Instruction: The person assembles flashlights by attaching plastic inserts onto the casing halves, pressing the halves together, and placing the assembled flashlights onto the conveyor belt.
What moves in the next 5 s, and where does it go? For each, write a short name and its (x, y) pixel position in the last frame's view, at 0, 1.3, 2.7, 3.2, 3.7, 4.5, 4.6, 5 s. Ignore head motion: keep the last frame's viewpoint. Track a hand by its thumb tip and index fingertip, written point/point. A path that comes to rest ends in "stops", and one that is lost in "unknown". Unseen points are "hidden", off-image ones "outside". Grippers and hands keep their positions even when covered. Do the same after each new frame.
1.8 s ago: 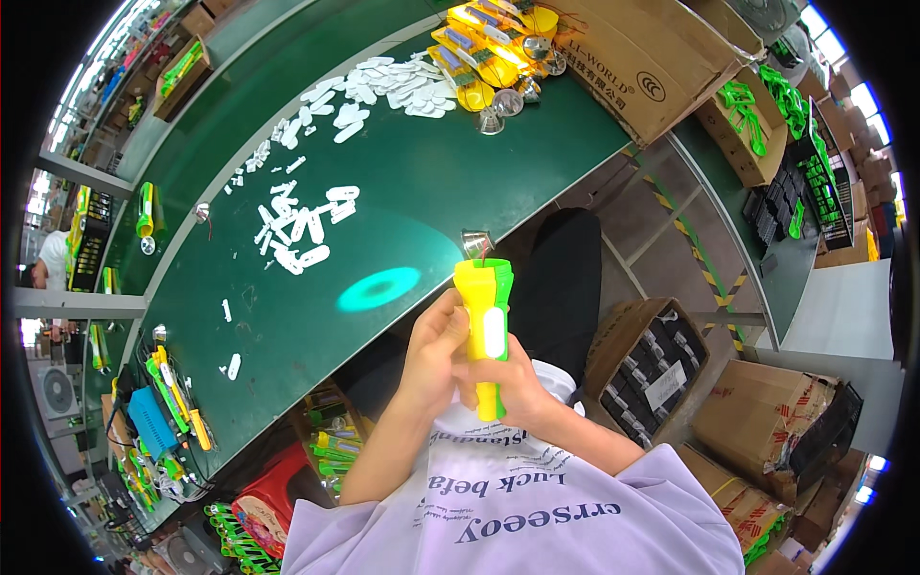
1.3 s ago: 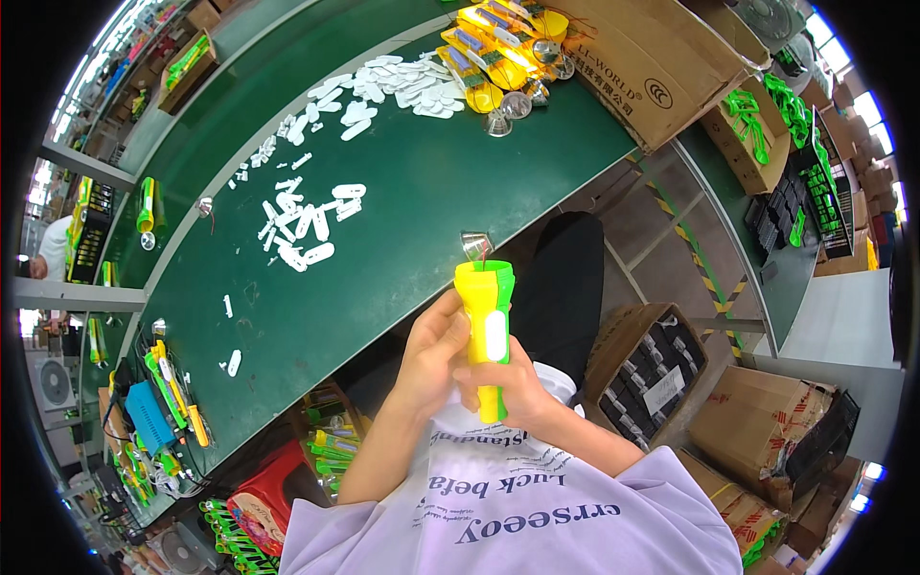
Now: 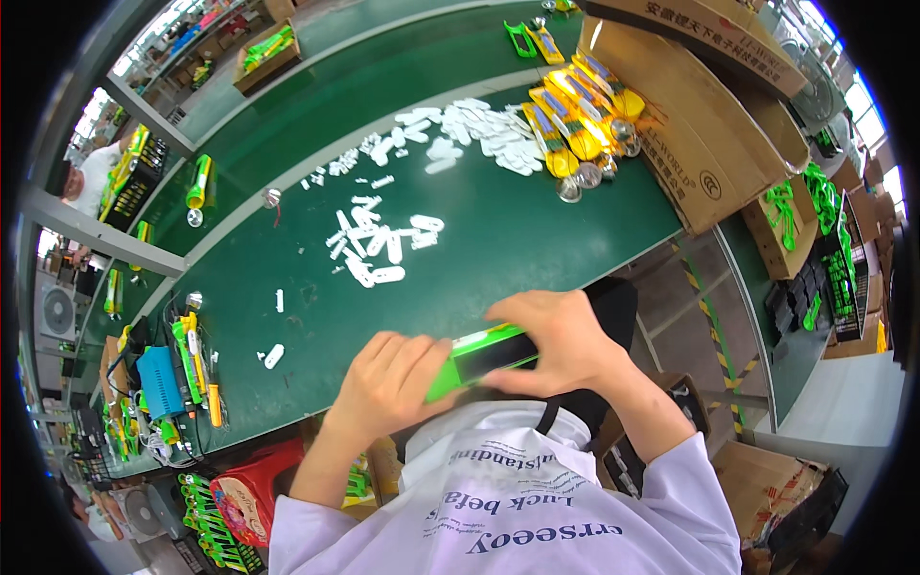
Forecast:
green and yellow flashlight: (479, 359) (259, 109) (252, 134) stops
green and yellow flashlight: (532, 42) (532, 42) (519, 39) (482, 41) (465, 131) (519, 294) (527, 301) (528, 304)
left hand: (454, 389)/(447, 348) (268, 116)/(252, 130) (538, 54)/(506, 43) (489, 49)/(465, 52) (451, 142)/(437, 154) (509, 339)/(487, 315) (515, 345)/(494, 321) (526, 353)/(504, 326)
right hand: (496, 355)/(504, 323) (553, 264)/(558, 271) unknown

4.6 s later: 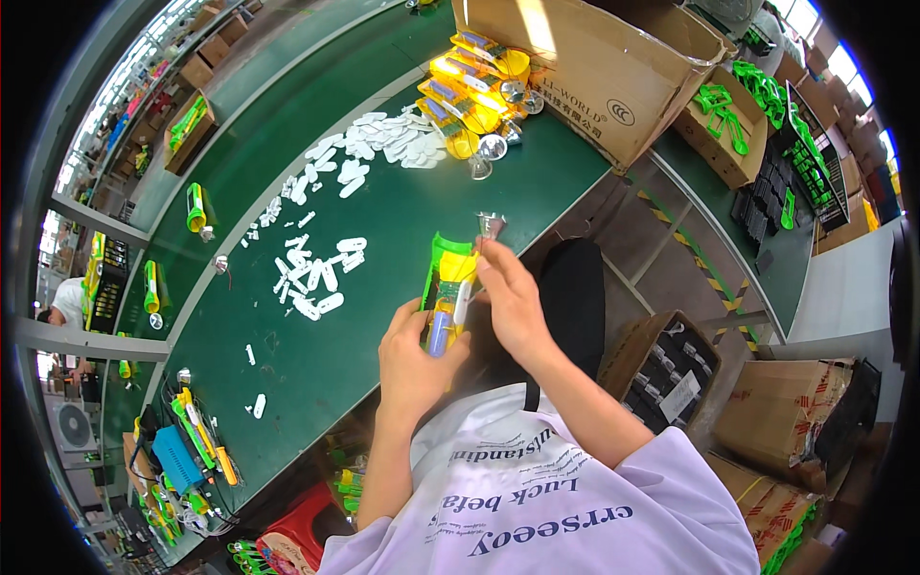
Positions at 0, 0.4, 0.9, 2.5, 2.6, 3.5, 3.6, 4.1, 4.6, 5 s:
green and yellow flashlight: (448, 293) (451, 296) (477, 303) (491, 299) (491, 299) (492, 301) (490, 302) (486, 303) (493, 305) (492, 306)
left hand: (459, 338)/(435, 320) (471, 342)/(444, 323) (435, 316)/(435, 291) (489, 350)/(471, 313) (488, 350)/(471, 312) (488, 349)/(472, 313) (491, 350)/(474, 313) (492, 352)/(471, 312) (496, 362)/(476, 316) (498, 353)/(490, 319)
right hand: (481, 263)/(478, 245) (506, 261)/(494, 251) (511, 278)/(481, 277) (517, 274)/(495, 279) (517, 274)/(494, 280) (516, 273)/(490, 279) (514, 274)/(488, 279) (506, 279)/(480, 280) (511, 279)/(484, 280) (518, 276)/(486, 287)

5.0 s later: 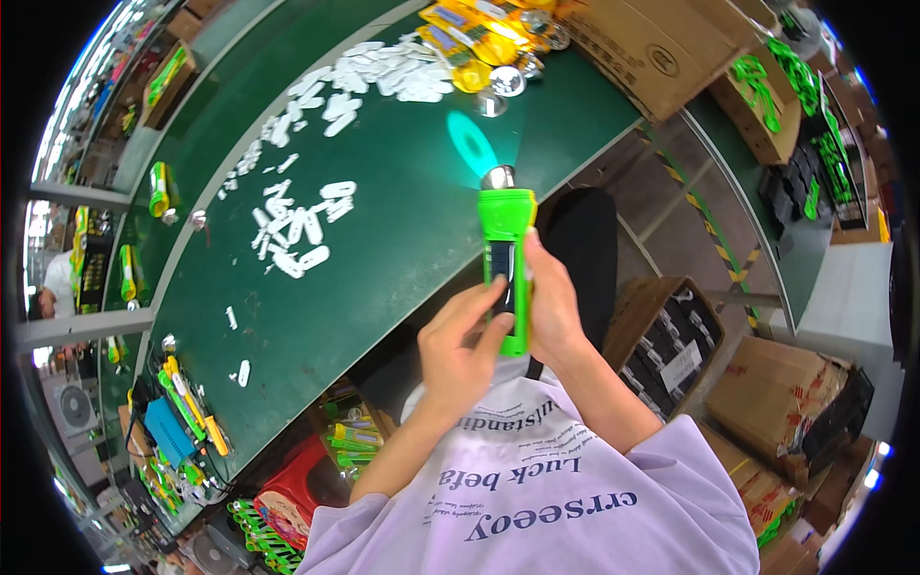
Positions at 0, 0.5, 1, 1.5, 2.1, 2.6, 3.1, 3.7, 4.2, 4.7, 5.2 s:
green and yellow flashlight: (507, 269) (545, 274) (598, 277) (585, 283) (566, 289) (551, 297) (544, 301) (544, 300) (548, 298) (535, 302) (519, 311)
white oblong plastic insert: hidden hidden (340, 124) (415, 221) (446, 220) (461, 221) (461, 221) (521, 291) (528, 282) (514, 281) hidden
left hand: (508, 321)/(502, 281) (530, 322)/(522, 265) (348, 131)/(345, 126) (403, 208)/(409, 203) (426, 230)/(441, 202) (436, 226)/(454, 209) (439, 232)/(463, 214) (518, 311)/(516, 268) (524, 301)/(527, 273) (525, 288)/(521, 275) (537, 296)/(522, 270)
right hand: (538, 233)/(499, 243) (514, 296)/(533, 250) (569, 291)/(589, 253) (557, 299)/(574, 262) (536, 312)/(548, 264) (524, 330)/(532, 272) (518, 332)/(527, 278) (517, 335)/(525, 267) (519, 330)/(530, 263) (509, 333)/(524, 275) (496, 344)/(518, 314)

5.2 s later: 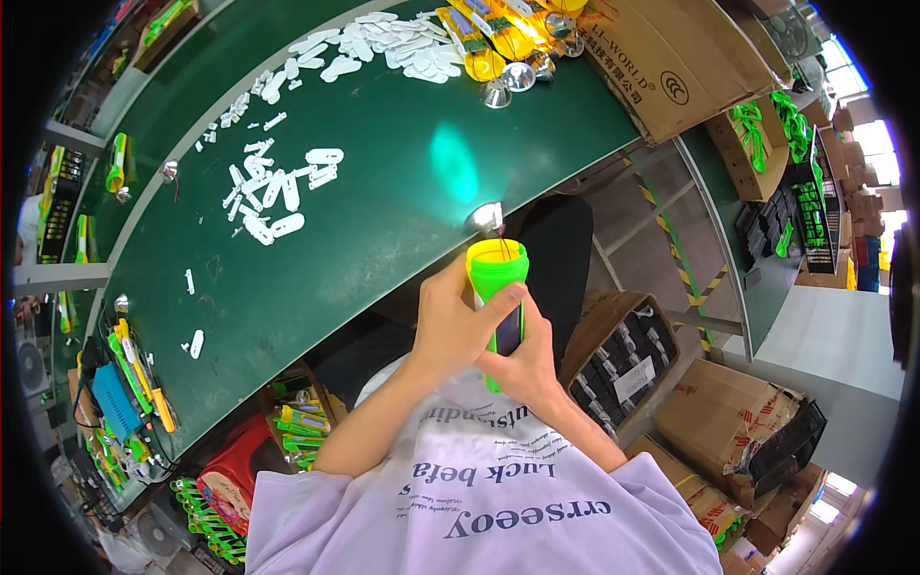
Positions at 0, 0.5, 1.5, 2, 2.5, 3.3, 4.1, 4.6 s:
green and yellow flashlight: (497, 306) (499, 306) (553, 290) (559, 294) (541, 290) (505, 300) (487, 305) (479, 303)
small white switch piece: hidden hidden hidden (300, 86) (427, 145) (487, 289) hidden hidden
left hand: (520, 293)/(505, 264) (503, 289)/(496, 258) (264, 126)/(264, 122) (303, 93)/(299, 83) (417, 147)/(411, 143) (507, 284)/(505, 227) (478, 267)/(494, 247) (463, 275)/(485, 245)
right hand: (469, 338)/(494, 309) (467, 341)/(487, 303) (571, 308)/(528, 301) (567, 317)/(529, 304) (553, 332)/(507, 308) (471, 352)/(464, 332) (451, 342)/(455, 334) (447, 340)/(448, 329)

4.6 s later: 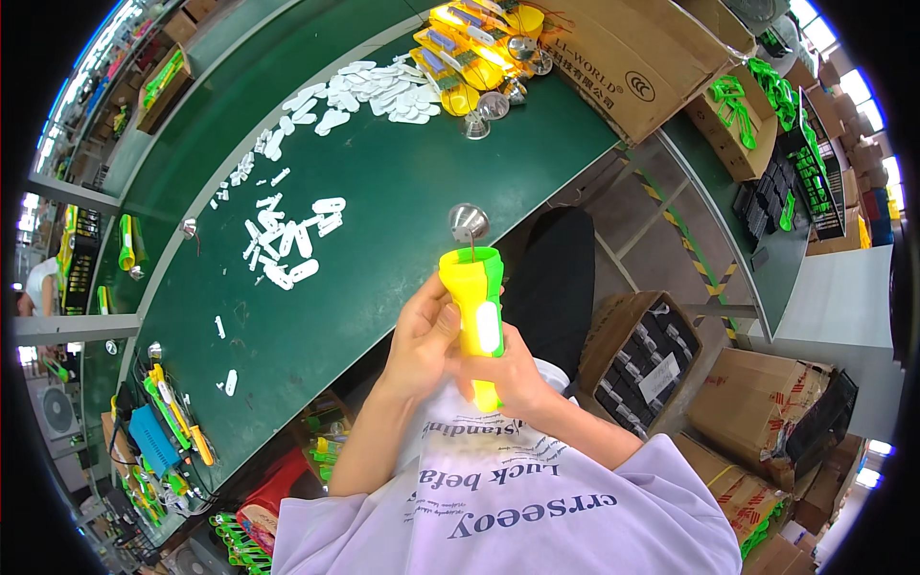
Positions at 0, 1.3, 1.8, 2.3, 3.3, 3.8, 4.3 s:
green and yellow flashlight: (477, 323) (472, 321) (463, 311) (368, 239) (168, 170) stops
left hand: (456, 300)/(477, 271) (447, 289)/(470, 266) (409, 298)/(401, 256) (351, 298)/(329, 267) (194, 116)/(174, 125) outside (330, 15)/(314, 6)
right hand: (453, 360)/(453, 350) (449, 365)/(450, 344) (459, 361)/(467, 328) (471, 224)/(470, 176) (469, 199)/(470, 178) (451, 223)/(459, 179) (449, 215)/(456, 175)

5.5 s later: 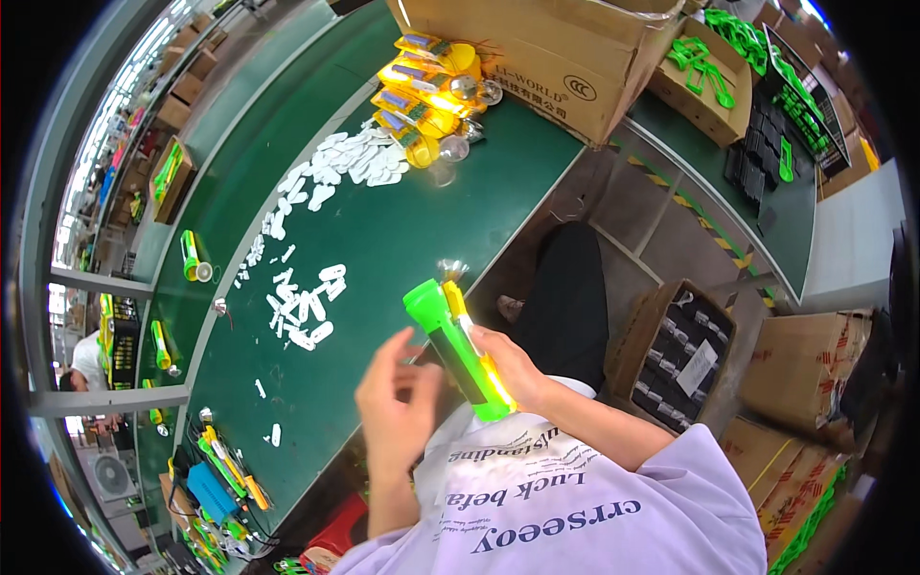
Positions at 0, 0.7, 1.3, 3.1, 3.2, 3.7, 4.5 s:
green and yellow flashlight: (460, 349) (440, 348) (437, 350) (439, 364) (435, 370) (430, 385) (430, 385)
left hand: (435, 371)/(412, 329) (447, 390)/(411, 343) (418, 386)/(400, 340) (396, 411)/(396, 357) (401, 420)/(392, 363) (402, 457)/(389, 373) (406, 450)/(392, 382)
right hand: (467, 331)/(441, 341) (463, 322)/(437, 318) (470, 318)/(438, 312) (492, 351)/(445, 326) (500, 370)/(446, 336) (486, 412)/(432, 383) (495, 413)/(436, 392)

